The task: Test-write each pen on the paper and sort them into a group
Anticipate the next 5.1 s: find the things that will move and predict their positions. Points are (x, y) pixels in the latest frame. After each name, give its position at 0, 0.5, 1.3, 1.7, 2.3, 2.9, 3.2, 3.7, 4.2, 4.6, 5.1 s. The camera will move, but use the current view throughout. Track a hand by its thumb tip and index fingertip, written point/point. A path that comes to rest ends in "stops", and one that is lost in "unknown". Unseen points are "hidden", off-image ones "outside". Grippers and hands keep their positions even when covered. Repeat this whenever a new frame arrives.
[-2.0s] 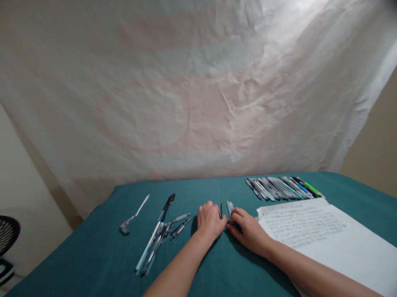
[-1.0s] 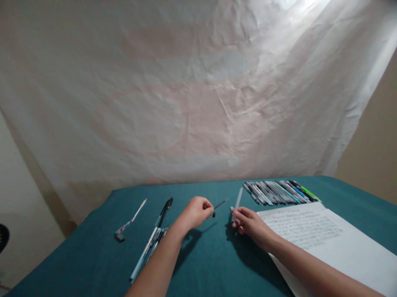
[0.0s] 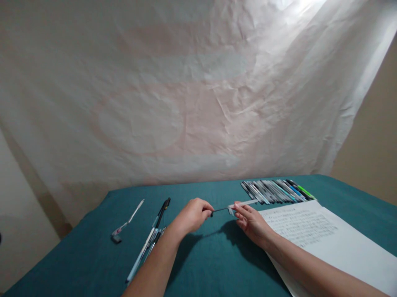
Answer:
small black pen end plug: (212, 214) hidden hidden (225, 213) (227, 211) (228, 214) (227, 213) (227, 212) (227, 211) hidden hidden
left hand: (210, 212)/(216, 214) (224, 206)/(227, 208) (215, 215)/(218, 213) (225, 209)/(225, 207) (228, 212)/(228, 210) (229, 215)/(233, 214) (228, 212)/(229, 216) (230, 215)/(228, 214) (232, 214)/(229, 210) (234, 213)/(231, 216) (234, 213)/(232, 219)
right hand: (237, 206)/(237, 204) (234, 210)/(233, 210) (235, 210)/(233, 211) (236, 209)/(235, 209) (236, 210)/(234, 207) (235, 209)/(235, 214) stops

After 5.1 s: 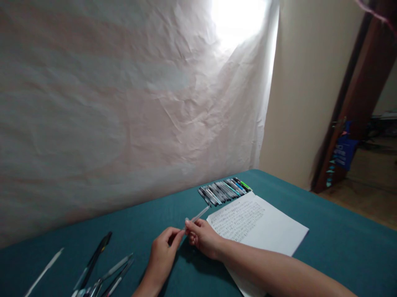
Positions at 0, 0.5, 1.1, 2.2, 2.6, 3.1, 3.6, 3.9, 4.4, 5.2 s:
translucent pen barrel: (196, 218) (196, 219) (188, 213) (268, 208) (273, 213) (273, 213) (275, 212) (274, 212) (274, 211) (216, 239)
clear pen cap: (188, 224) (188, 224) (188, 224) (188, 224) (188, 224) (188, 224) (188, 224) (188, 224) (187, 228) (186, 235)
left hand: (185, 232)/(185, 239) (183, 233)/(184, 243) (175, 226)/(179, 232) (225, 286)/(227, 259) (226, 285)/(229, 263) unknown
right hand: (188, 221)/(189, 229) (188, 222)/(189, 231) (188, 230)/(186, 210) (257, 210)/(258, 216) (261, 216)/(265, 222) (261, 217)/(266, 222) (262, 215)/(267, 220) (261, 215)/(263, 219) (261, 215)/(264, 220) (204, 238)/(200, 238)

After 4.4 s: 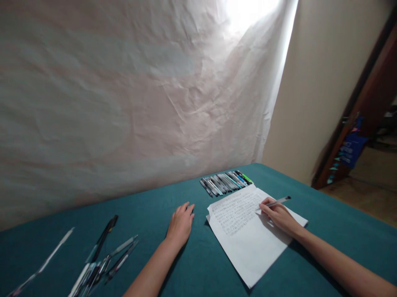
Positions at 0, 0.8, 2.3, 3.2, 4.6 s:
translucent pen barrel: (275, 203) (214, 227) (201, 244) (184, 223) (246, 179)
clear pen cap: (188, 214) (186, 221) (188, 224) (173, 218) hidden
left hand: (192, 214)/(195, 206) (187, 217)/(187, 215) (187, 220)/(186, 215) (172, 216)/(168, 214) (176, 216)/(175, 214)
right hand: (262, 205)/(263, 211) (205, 224)/(201, 223) (200, 236)/(188, 231) (204, 226)/(200, 223) (246, 179)/(246, 180)

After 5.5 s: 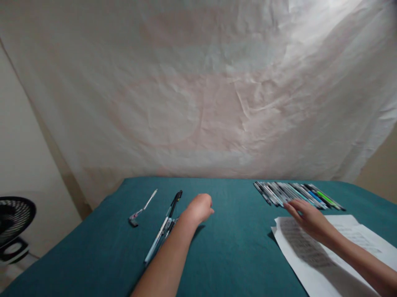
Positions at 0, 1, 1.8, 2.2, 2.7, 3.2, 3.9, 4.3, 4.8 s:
gray retractable pen front barrel: hidden (200, 218) (223, 222) (222, 222) (217, 227) (218, 226) (212, 200) (215, 201) (226, 205)
retractable pen top with clip: hidden (192, 231) (228, 232) (230, 231) (231, 232) (236, 233) (248, 228) (248, 228) hidden
black and clear gel refill: hidden (201, 221) (218, 242) (216, 241) (217, 242) (217, 232) (224, 207) (226, 208) (234, 208)
left hand: (213, 213)/(213, 208) (201, 229)/(200, 224) (229, 230)/(227, 231) (229, 230)/(228, 229) (222, 233)/(219, 232) (221, 229)/(220, 230) (218, 197)/(216, 198) (221, 199)/(219, 198) (234, 207)/(233, 206)
right hand: (284, 208)/(287, 213) (236, 240)/(231, 240) (237, 237)/(233, 238) (234, 246)/(226, 236) (232, 246)/(226, 240) (237, 238)/(240, 240) (241, 229)/(238, 228) (240, 228)/(237, 227) (242, 224)/(238, 223)

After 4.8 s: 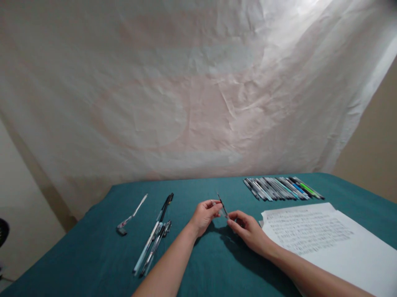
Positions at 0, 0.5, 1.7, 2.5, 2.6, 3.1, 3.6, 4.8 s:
gray retractable pen front barrel: (215, 205) (205, 198) (206, 199) (210, 202) (212, 202) (217, 204) (218, 204) (220, 203)
retractable pen top with clip: hidden hidden (237, 225) hidden hidden hidden (234, 217) (234, 214)
left hand: (222, 206)/(222, 205) (204, 193)/(207, 190) (206, 193)/(209, 192) (210, 195)/(214, 194) (213, 196)/(217, 196) stops
right hand: (230, 222)/(228, 222) (230, 222)/(228, 222) (229, 226)/(228, 227) (230, 225)/(229, 227) (230, 224)/(229, 227) (231, 222)/(229, 222) (236, 214)/(231, 213) (233, 216)/(233, 214)

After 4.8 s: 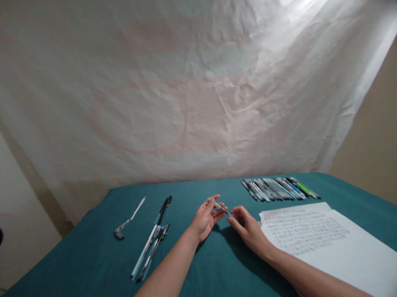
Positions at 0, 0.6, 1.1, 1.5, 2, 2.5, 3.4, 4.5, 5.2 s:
gray retractable pen front barrel: (218, 205) (218, 206) (218, 206) (218, 207) (220, 206) (220, 206) (224, 210) (235, 198) (232, 206)
retractable pen top with clip: (232, 216) (231, 216) (230, 215) (232, 217) (232, 216) (232, 216) (236, 221) (239, 215) (232, 226)
left hand: (213, 199)/(217, 197) (213, 199)/(218, 197) (213, 199)/(218, 198) (214, 199)/(219, 199) (215, 200)/(216, 201) (216, 202)/(219, 201) (220, 203)/(225, 205) unknown
right hand: (231, 218)/(231, 216) (231, 216)/(232, 224) (231, 218)/(230, 222) (230, 218)/(232, 225) (232, 216)/(232, 222) (232, 215)/(232, 223) (230, 219)/(229, 226) (233, 217)/(230, 203) (227, 239)/(227, 209)

